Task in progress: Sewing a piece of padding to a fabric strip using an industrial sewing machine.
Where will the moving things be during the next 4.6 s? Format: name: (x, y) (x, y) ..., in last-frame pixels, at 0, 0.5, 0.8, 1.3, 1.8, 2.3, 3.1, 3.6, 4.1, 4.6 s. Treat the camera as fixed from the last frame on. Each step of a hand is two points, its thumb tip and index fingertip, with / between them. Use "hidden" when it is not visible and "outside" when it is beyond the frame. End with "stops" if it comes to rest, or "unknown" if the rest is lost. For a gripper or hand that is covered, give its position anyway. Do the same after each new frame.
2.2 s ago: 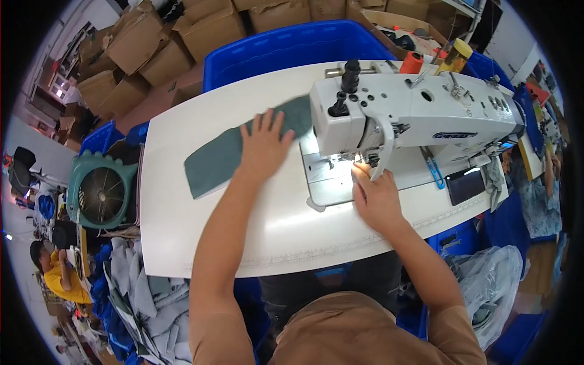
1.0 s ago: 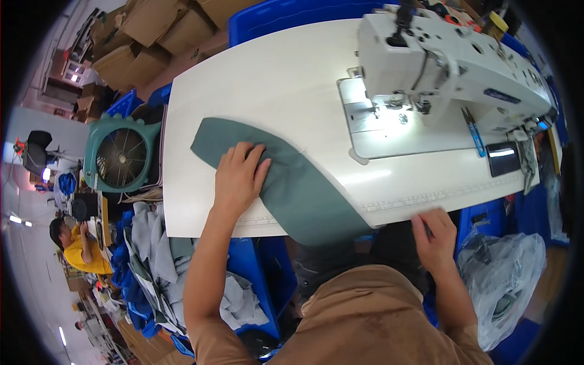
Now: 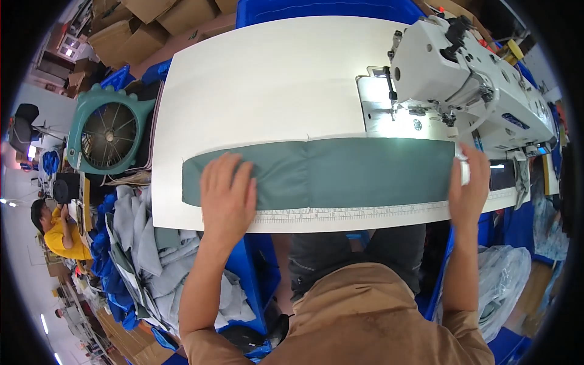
dark green fabric strip: (308, 173) (309, 171) (311, 170) (312, 166) (307, 177) (323, 170) (307, 176) stops
left hand: (253, 183)/(246, 162) (297, 172)/(311, 145) (296, 166)/(305, 136) (303, 211)/(305, 188) (316, 243)/(313, 211) (302, 240)/(302, 209) (257, 206)/(250, 191) (249, 206)/(245, 194) (253, 206)/(248, 193) (253, 206)/(248, 193)
right hand: (454, 164)/(455, 145) (313, 225)/(307, 197) (316, 226)/(309, 199) (319, 224)/(312, 195) (315, 194)/(306, 160) (303, 181)/(300, 148) (349, 210)/(349, 188) (350, 209)/(350, 187) (354, 213)/(355, 189) (354, 214)/(356, 191)

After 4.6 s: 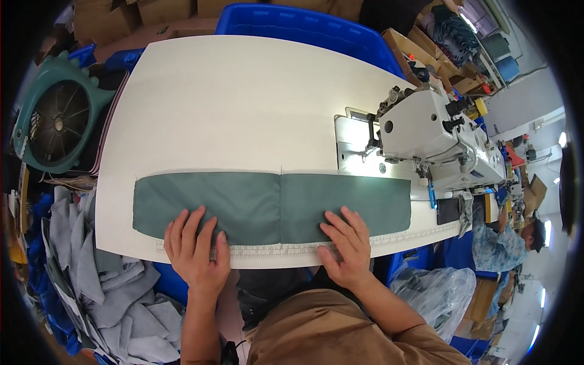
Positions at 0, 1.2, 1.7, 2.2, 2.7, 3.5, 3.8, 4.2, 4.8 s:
dark green fabric strip: (280, 208) (279, 209) (282, 210) (277, 205) (267, 202) (262, 203) (268, 204) (281, 233) (288, 247)
left hand: (215, 236)/(211, 222) (214, 239)/(211, 222) (219, 239)/(214, 220) (215, 233)/(211, 212) (212, 230)/(207, 210) (218, 196)/(211, 180) (216, 218)/(211, 197) (280, 294)/(280, 282) (285, 269)/(286, 261)

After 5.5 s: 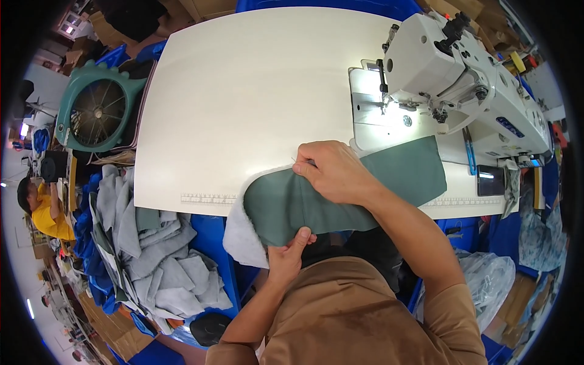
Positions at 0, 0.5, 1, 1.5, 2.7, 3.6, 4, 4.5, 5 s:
dark green fabric strip: (301, 201) (299, 201) (298, 190) (302, 177) (327, 172) (314, 167) (298, 167) (301, 164) (301, 164)
left hand: (305, 229)/(304, 224) (303, 226)/(303, 223) (195, 213)/(215, 219) (265, 188)/(261, 161) (289, 188)/(299, 152) (289, 172)/(302, 151) (194, 217)/(192, 203) (159, 215)/(145, 211) (122, 244)/(118, 240)
right hand: (296, 168)/(308, 168) (294, 167)/(303, 170) (295, 163)/(304, 157) (302, 151)/(311, 144) (394, 182)/(401, 160) (310, 192)/(309, 166) (308, 194)/(299, 169) (308, 193)/(300, 168) (312, 189)/(302, 166)

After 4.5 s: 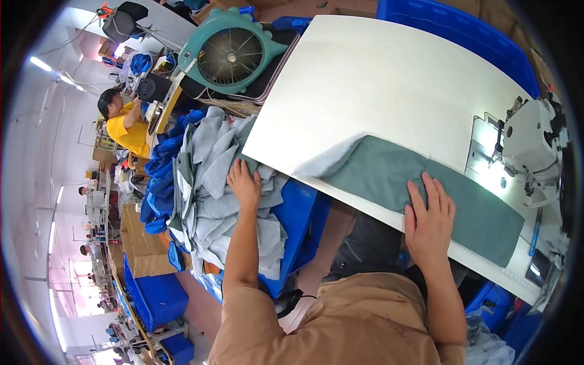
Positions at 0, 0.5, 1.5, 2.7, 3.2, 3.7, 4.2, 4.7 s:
dark green fabric strip: (415, 182) (415, 182) (415, 182) (415, 182) (415, 182) (345, 141) (352, 143) (378, 158)
light grey padding piece: hidden hidden (212, 142) (472, 239) (476, 219) (428, 191) (434, 190) (445, 197)
left hand: (254, 170)/(242, 160) (206, 180)/(203, 175) (202, 159)/(204, 160) (487, 214)/(479, 202) (461, 198)/(452, 189) (398, 157)/(383, 149) (406, 165)/(397, 155) (456, 185)/(458, 167)
right hand: (410, 209)/(413, 185) (414, 207)/(415, 184) (410, 208)/(414, 184) (505, 238)/(512, 225) (505, 245)/(510, 234) (462, 228)/(463, 216) (468, 230)/(469, 222) (467, 234)/(471, 223)

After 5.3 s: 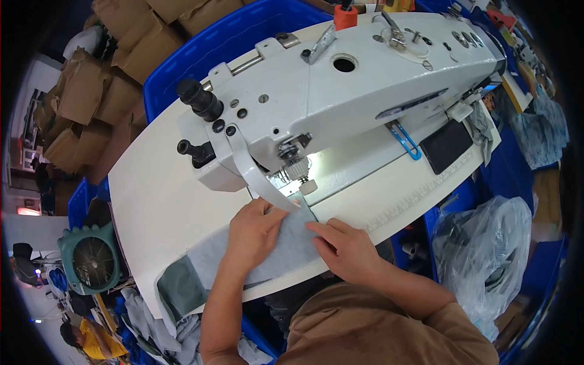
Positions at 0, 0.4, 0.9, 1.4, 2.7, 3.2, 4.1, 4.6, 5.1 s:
left hand: (279, 220)/(293, 204) (278, 224)/(297, 205) (282, 225)/(297, 204) (283, 220)/(296, 199) (288, 221)/(293, 198) (281, 224)/(292, 209) (296, 228)/(295, 199) (304, 224)/(296, 196) (304, 225)/(298, 197)
right hand: (317, 242)/(310, 228) (321, 243)/(311, 225) (323, 243)/(313, 225) (327, 249)/(320, 240) (336, 266)/(324, 244) (339, 261)/(329, 248) (337, 260)/(327, 245) (330, 254)/(326, 245) (336, 247)/(327, 242)

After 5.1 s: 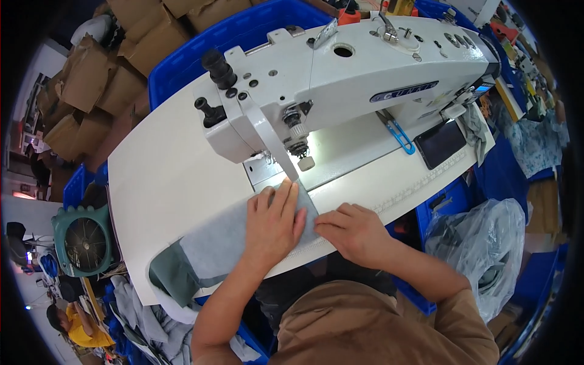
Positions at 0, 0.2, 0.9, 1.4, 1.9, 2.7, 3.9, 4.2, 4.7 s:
dark green fabric strip: (176, 269) (177, 269) (169, 257) (166, 248) (166, 248) (162, 241) stops
light grey padding piece: (243, 232) (243, 232) (230, 221) (233, 216) (230, 217) (228, 210) (226, 205) stops
left hand: (299, 214)/(294, 185) (298, 214)/(293, 186) (284, 205)/(282, 180) (285, 206)/(282, 179) (287, 209)/(282, 182) (285, 201)/(279, 175) (283, 194)/(278, 173) stops
right hand: (330, 236)/(321, 230) (328, 235)/(319, 229) (314, 233)/(305, 223) (311, 219)/(303, 209) (309, 229)/(305, 223) (310, 224)/(302, 214) (307, 218)/(301, 208) stops

